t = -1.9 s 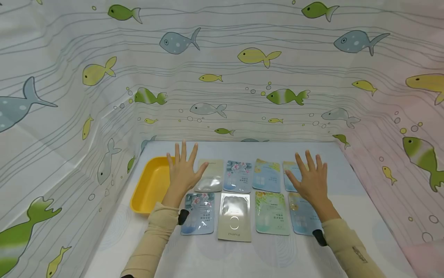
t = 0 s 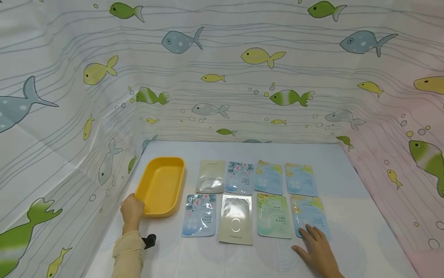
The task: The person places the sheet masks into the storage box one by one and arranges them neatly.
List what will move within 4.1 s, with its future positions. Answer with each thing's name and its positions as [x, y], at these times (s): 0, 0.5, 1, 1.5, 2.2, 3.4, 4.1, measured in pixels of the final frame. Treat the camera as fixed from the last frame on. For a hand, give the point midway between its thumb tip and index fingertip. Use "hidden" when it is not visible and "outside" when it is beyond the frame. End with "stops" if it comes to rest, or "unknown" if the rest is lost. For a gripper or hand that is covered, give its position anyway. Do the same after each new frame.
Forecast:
blue sheet mask with yellow flowers: [310, 216] [310, 216] [309, 214] [311, 204] [282, 185] [190, 166] [160, 175]
right hand: [293, 240] [294, 237] [304, 231] [321, 212] [293, 188] [196, 163] [162, 177]

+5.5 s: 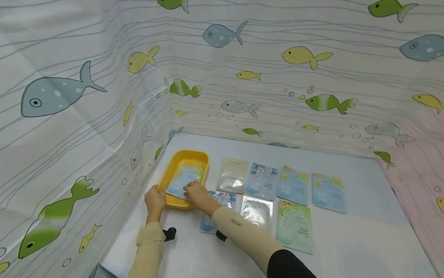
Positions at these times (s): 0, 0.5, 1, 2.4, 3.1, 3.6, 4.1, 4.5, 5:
right hand: [180, 193] [211, 181] [230, 180] [282, 201] [312, 221] [313, 229] [309, 229] stops

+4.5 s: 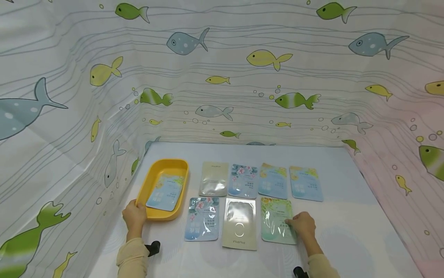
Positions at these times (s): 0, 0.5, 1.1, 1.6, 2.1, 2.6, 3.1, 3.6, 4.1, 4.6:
green sheet mask: [278, 221] [278, 221] [281, 216] [272, 203] [255, 195] [237, 192] [222, 188] [203, 184] [185, 187] [172, 193]
right hand: [289, 223] [289, 224] [294, 219] [286, 204] [268, 194] [249, 191] [233, 186] [214, 181] [194, 184] [178, 190]

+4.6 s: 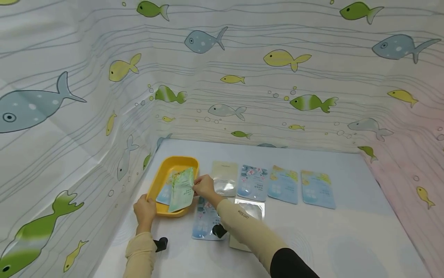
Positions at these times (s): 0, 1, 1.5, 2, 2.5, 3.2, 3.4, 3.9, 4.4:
green sheet mask: [182, 190] [175, 193] stops
right hand: [188, 187] [180, 194] [180, 194] [179, 195] [180, 195] [206, 196] [213, 196] [230, 201] [245, 209]

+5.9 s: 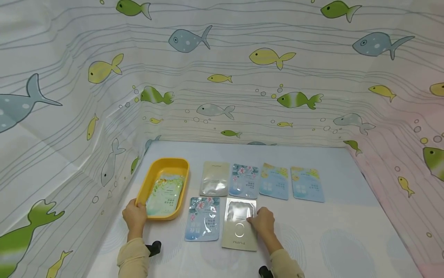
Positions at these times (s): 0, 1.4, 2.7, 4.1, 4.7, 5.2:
beige sheet mask with ring logo: [239, 224] [241, 217] [215, 201] [176, 191] [170, 193] [169, 194]
right hand: [249, 219] [250, 208] [225, 191] [186, 183] [177, 186] [175, 188]

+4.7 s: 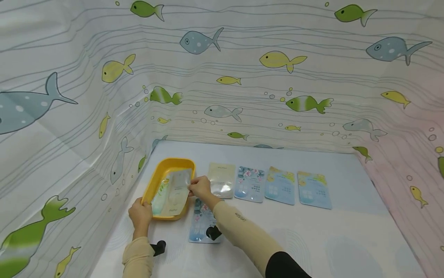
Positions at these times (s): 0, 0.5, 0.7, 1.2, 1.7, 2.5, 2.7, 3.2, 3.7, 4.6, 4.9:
right hand: [184, 187] [182, 189] [182, 191] [183, 191] [180, 192] [191, 192] [197, 195] [212, 206] [219, 216] [217, 223] [219, 223]

